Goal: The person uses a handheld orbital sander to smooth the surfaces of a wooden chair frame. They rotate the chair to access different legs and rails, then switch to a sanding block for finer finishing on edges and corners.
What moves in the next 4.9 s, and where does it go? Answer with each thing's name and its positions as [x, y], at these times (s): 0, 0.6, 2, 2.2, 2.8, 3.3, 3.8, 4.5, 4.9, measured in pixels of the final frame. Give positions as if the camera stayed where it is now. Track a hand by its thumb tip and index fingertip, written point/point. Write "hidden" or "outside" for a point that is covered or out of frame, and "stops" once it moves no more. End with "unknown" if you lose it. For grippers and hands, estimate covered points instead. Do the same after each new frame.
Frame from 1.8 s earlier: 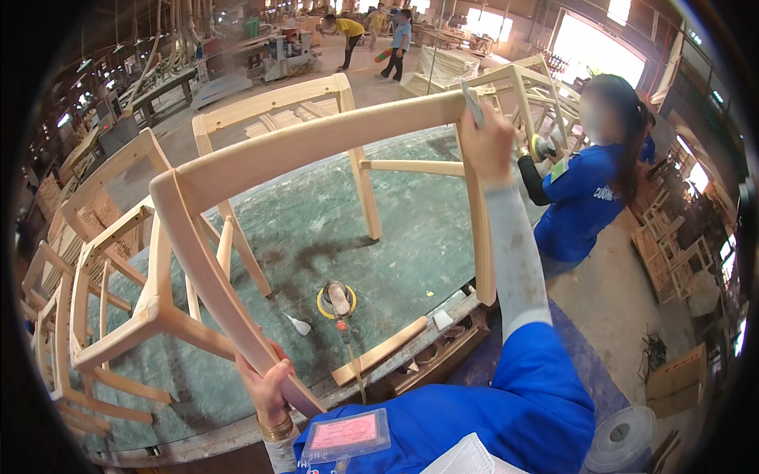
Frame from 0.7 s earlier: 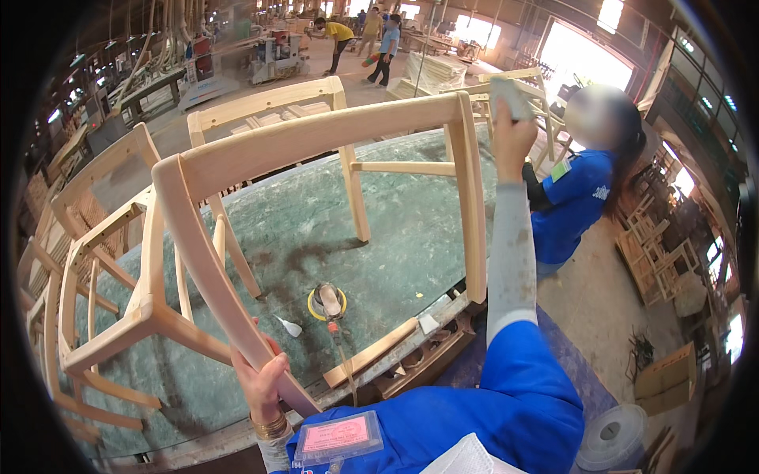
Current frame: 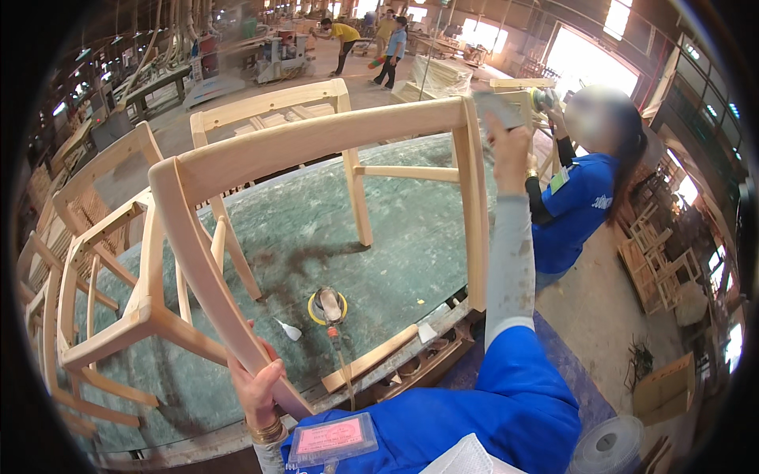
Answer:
folded grey sandpaper: [498, 110] [487, 107] [485, 87] [484, 114] [478, 84] [514, 117] [500, 105] [229, 330] [232, 370]
left hand: [278, 364]/[247, 321] [277, 357]/[248, 316] [276, 360]/[244, 313] [273, 357]/[239, 310] [270, 351]/[235, 303] [271, 360]/[234, 311] [277, 346]/[242, 301] [225, 323]/[200, 284] [214, 361]/[207, 331]
right hand: [491, 108]/[489, 104] [471, 100]/[477, 93] [472, 92]/[480, 85] [469, 99]/[476, 92] [463, 95]/[469, 90] [504, 108]/[505, 106] [488, 97]/[490, 101] [261, 346]/[246, 333] [323, 308]/[331, 283]

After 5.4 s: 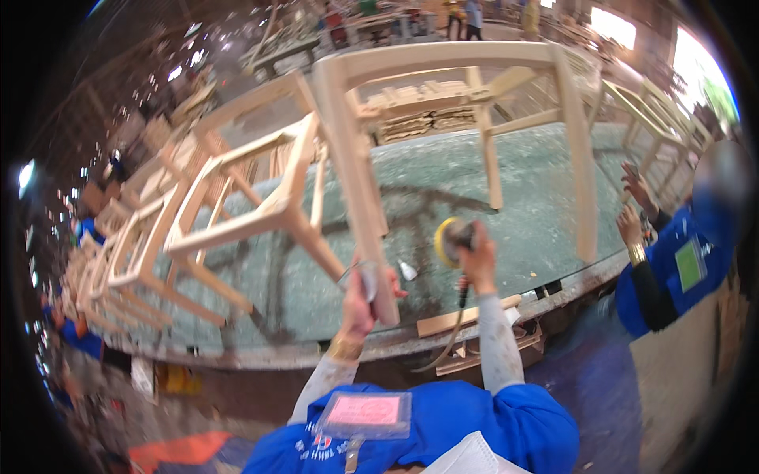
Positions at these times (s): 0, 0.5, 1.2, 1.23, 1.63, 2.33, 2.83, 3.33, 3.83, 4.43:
wooden chair frame: [445, 136] [355, 160] [346, 152] [347, 152] [349, 156] [356, 159] [364, 158] [370, 173] [349, 156] [349, 156]
folded grey sandpaper: [362, 282] [394, 277] [399, 278] [399, 278] [399, 279] [399, 281] [401, 279] [397, 278] [244, 300] [181, 301]
orbital sander with yellow pad: [457, 242] [346, 163] [351, 157] [350, 165] [352, 162] [356, 164] [371, 165] [364, 161] [367, 392] [296, 318]
left hand: [348, 263]/[371, 247] [379, 260]/[400, 240] [382, 261]/[406, 243] unknown
right hand: [463, 247]/[476, 221] [373, 183]/[361, 131] [372, 184]/[365, 127] [370, 188]/[360, 132] [374, 184]/[358, 128] [376, 190]/[364, 132] [388, 190]/[378, 132] [382, 174]/[370, 117] [377, 407]/[383, 370] [301, 327]/[293, 305]

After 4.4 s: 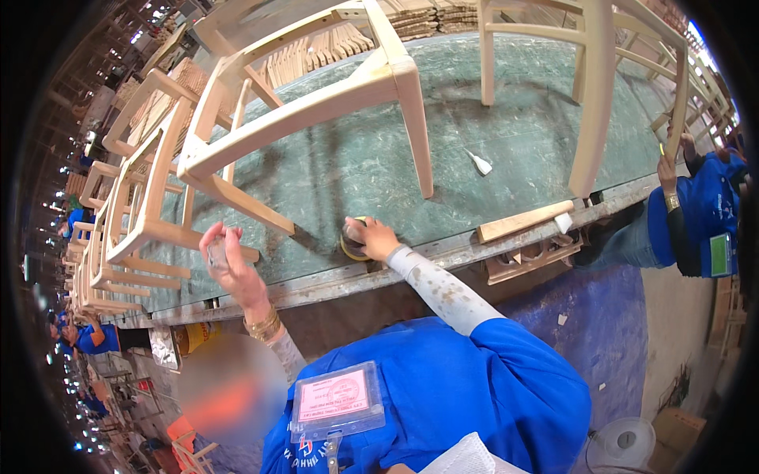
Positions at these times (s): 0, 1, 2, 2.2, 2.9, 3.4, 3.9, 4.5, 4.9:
wooden chair frame: [148, 196] [148, 196] [148, 196] [148, 196] [148, 196] [163, 199] [136, 212] [104, 375] [166, 455]
folded grey sandpaper: [218, 252] [368, 371] [323, 419] [251, 362] [110, 274] [102, 253] [96, 234] hidden hidden
left hand: [226, 235]/[221, 226] [369, 363]/[368, 364] [322, 407]/[324, 406] [258, 346]/[252, 344] [108, 265]/[106, 270] [131, 223]/[127, 224] [105, 246]/[103, 235] [91, 427]/[86, 421] outside
right hand: [363, 248]/[350, 223] [377, 294]/[372, 288] [311, 364]/[304, 358] [363, 233]/[360, 223] [227, 258]/[213, 241] [179, 149]/[183, 160] [176, 149]/[180, 141] [67, 281]/[65, 273] [125, 428]/[123, 428]

